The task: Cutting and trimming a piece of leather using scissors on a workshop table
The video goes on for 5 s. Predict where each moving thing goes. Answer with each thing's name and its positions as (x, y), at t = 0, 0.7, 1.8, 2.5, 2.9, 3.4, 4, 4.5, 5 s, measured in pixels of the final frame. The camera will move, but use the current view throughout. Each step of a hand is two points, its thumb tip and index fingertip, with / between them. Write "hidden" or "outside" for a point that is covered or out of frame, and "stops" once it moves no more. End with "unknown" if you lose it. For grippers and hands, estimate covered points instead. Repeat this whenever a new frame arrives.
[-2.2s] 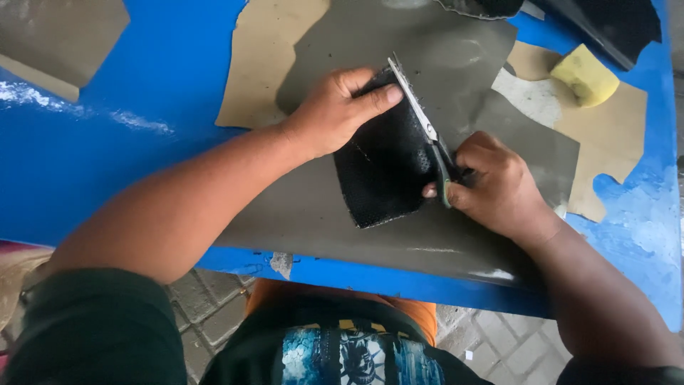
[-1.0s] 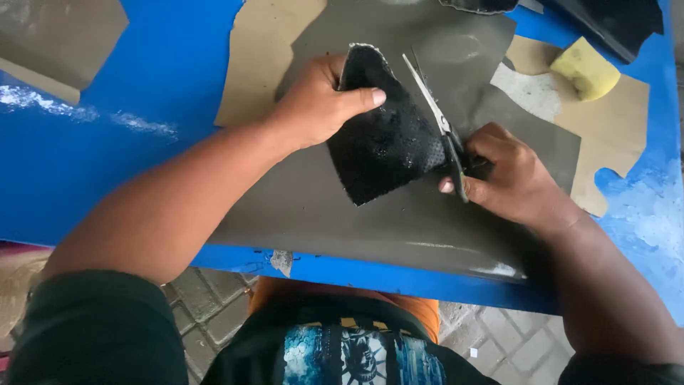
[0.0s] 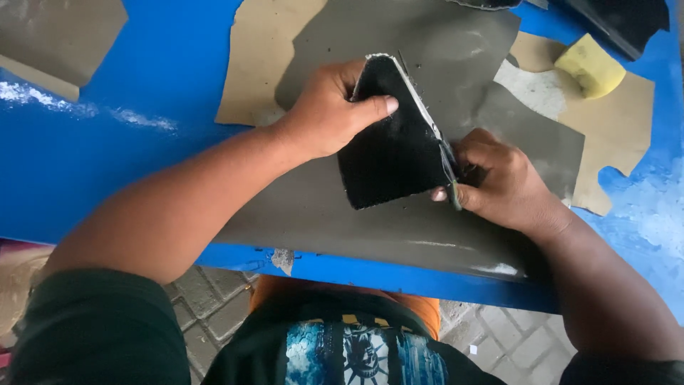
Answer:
black perforated leather piece: (391, 139) (343, 169) (364, 135) (364, 151) (365, 153) (365, 161) (363, 135) (365, 138) (366, 153)
scissors with dark handles: (438, 137) (453, 114) (441, 133) (434, 136) (433, 133) (435, 133) (444, 138) (438, 136) (435, 136)
left hand: (393, 102)/(383, 107) (360, 153)/(393, 108) (383, 100)/(388, 86) (392, 116)/(356, 109) (394, 116)/(380, 119) (397, 128)/(368, 126) (387, 97)/(384, 97) (396, 103)/(387, 108) (399, 116)/(373, 122)
right hand: (437, 196)/(458, 177) (448, 172)/(474, 167) (442, 195)/(463, 179) (431, 194)/(457, 179) (426, 190)/(452, 178) (428, 189)/(453, 178) (450, 203)/(467, 172) (438, 194)/(459, 182) (436, 196)/(455, 176)

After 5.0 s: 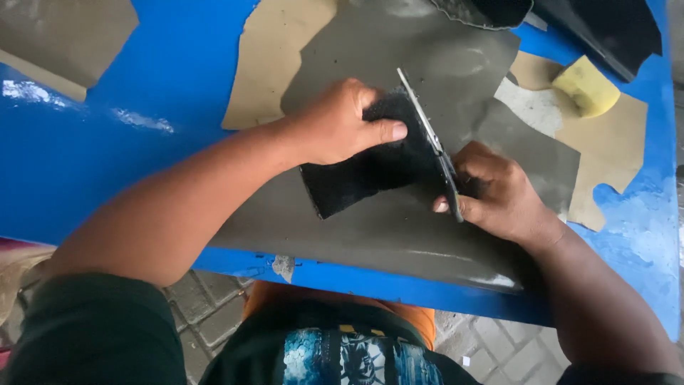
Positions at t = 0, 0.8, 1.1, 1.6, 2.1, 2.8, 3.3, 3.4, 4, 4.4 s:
black perforated leather piece: (369, 163) (315, 141) (304, 158) (372, 164) (380, 176) (382, 193) (368, 199) (365, 188) (380, 158) (383, 158)
scissors with dark handles: (437, 149) (456, 124) (447, 135) (441, 149) (433, 151) (428, 153) (433, 145) (446, 142) (436, 152) (436, 151)
left hand: (403, 128)/(378, 133) (289, 79)/(320, 55) (333, 116)/(340, 88) (382, 108)/(382, 108) (396, 112)/(400, 114) (406, 125)/(387, 139) (395, 174)/(392, 144) (382, 154)/(371, 146) (395, 108)/(387, 111) (398, 108)/(399, 107)
right hand: (437, 208)/(456, 189) (444, 180)/(464, 167) (438, 193)/(454, 170) (442, 204)/(460, 178) (461, 204)/(465, 186) (432, 200)/(456, 180) (445, 186)/(459, 175) (446, 200)/(467, 179) (446, 202)/(469, 183) (449, 200)/(469, 185)

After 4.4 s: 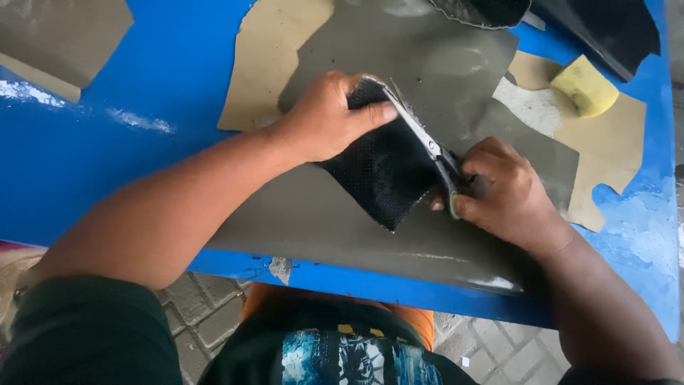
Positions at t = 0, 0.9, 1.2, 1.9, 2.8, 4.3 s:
black perforated leather piece: (381, 158) (329, 180) (340, 157) (365, 165) (374, 177) (380, 134)
scissors with dark handles: (434, 151) (465, 134) (445, 142) (431, 150) (434, 145) (472, 167)
left hand: (396, 108)/(396, 106) (361, 160)/(361, 137) (382, 119)/(370, 124) (405, 121)/(402, 115) (408, 114)/(404, 127) (386, 90)/(396, 78)
right hand: (447, 201)/(467, 185) (466, 198)/(458, 188) (446, 202)/(472, 179) (439, 194)/(457, 187) (427, 201)/(456, 185) (484, 220)/(481, 205)

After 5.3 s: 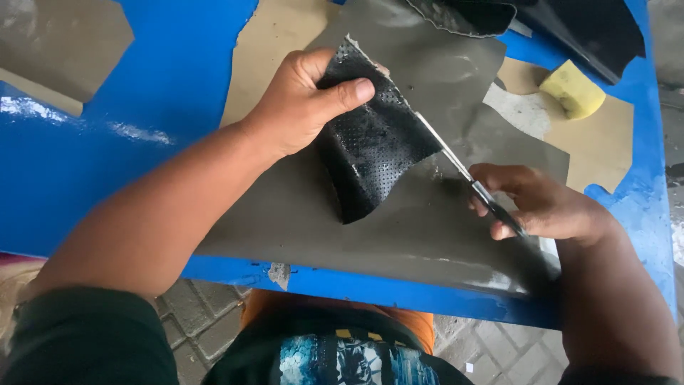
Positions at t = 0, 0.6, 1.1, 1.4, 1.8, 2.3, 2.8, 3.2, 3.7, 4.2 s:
black perforated leather piece: (372, 134) (374, 138) (378, 144) (379, 146) (383, 156) (386, 167) (384, 173) (385, 161) (355, 137) (356, 138)
scissors with dark handles: (471, 181) (449, 160) (445, 161) (444, 160) (438, 159) (431, 158) (428, 158) (452, 146) (460, 165) (460, 167)
left hand: (370, 89)/(379, 75) (378, 98)/(384, 84) (382, 106)/(390, 61) (385, 109)/(394, 70) (390, 123)/(400, 89) (398, 138)/(413, 109) (403, 145)/(415, 109) (392, 140)/(389, 137) (360, 108)/(372, 90) (359, 113)/(367, 99)
right hand: (491, 234)/(482, 217) (461, 213)/(467, 199) (451, 214)/(460, 199) (448, 210)/(466, 199) (444, 211)/(457, 198) (436, 211)/(461, 200) (438, 213)/(448, 201) (445, 203)/(456, 195) (476, 223)/(469, 191) (478, 223)/(476, 204)

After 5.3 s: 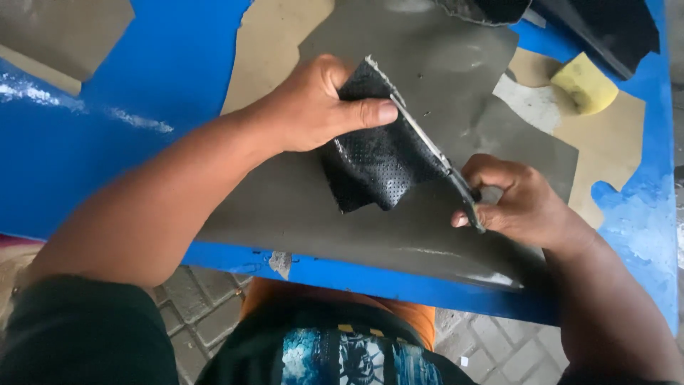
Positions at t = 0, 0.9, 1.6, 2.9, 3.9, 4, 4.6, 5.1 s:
black perforated leather piece: (379, 148) (380, 162) (387, 164) (376, 137) (387, 155) (389, 155) (382, 160) (383, 165)
scissors with dark handles: (445, 164) (431, 161) (433, 157) (480, 106) (448, 135) (442, 137) (428, 135) (427, 134)
left hand: (391, 114)/(389, 114) (402, 130)/(389, 141) (399, 110)/(364, 135) (330, 93)/(353, 65) (392, 95)/(398, 95) (388, 93)/(389, 100) (396, 98)/(403, 94) (400, 106)/(412, 94)
right hand: (452, 221)/(475, 206) (434, 214)/(448, 199) (436, 218)/(449, 200) (465, 163)/(488, 163) (449, 193)/(473, 175) (448, 194)/(468, 172) (433, 186)/(461, 173) (428, 183)/(468, 173)

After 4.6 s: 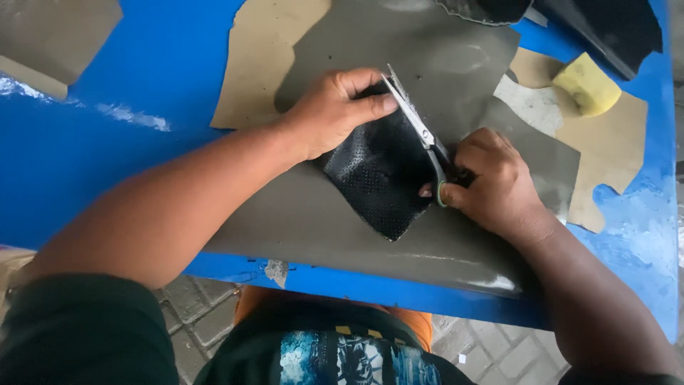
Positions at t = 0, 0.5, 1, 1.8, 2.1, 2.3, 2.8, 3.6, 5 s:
black perforated leather piece: (381, 166) (381, 171) (381, 174) (388, 174) (386, 176) (386, 176) (383, 176) (386, 184) (386, 178)
scissors with dark handles: (427, 139) (426, 138) (424, 138) (435, 152) (432, 152) (430, 151) (427, 148) (459, 135) (433, 155)
left hand: (395, 102)/(402, 97) (398, 111)/(411, 98) (399, 120)/(408, 115) (398, 131)/(390, 114) (400, 135)/(390, 118) (398, 133)/(391, 118) (405, 134)/(398, 118) (389, 137)/(389, 135) (396, 121)/(399, 124)
right hand: (432, 191)/(461, 178) (427, 187)/(468, 178) (422, 197)/(462, 176) (455, 200)/(471, 171) (445, 196)/(470, 175) (442, 193)/(471, 174) (444, 186)/(464, 177) (456, 195)/(473, 173) (445, 207)/(472, 179)

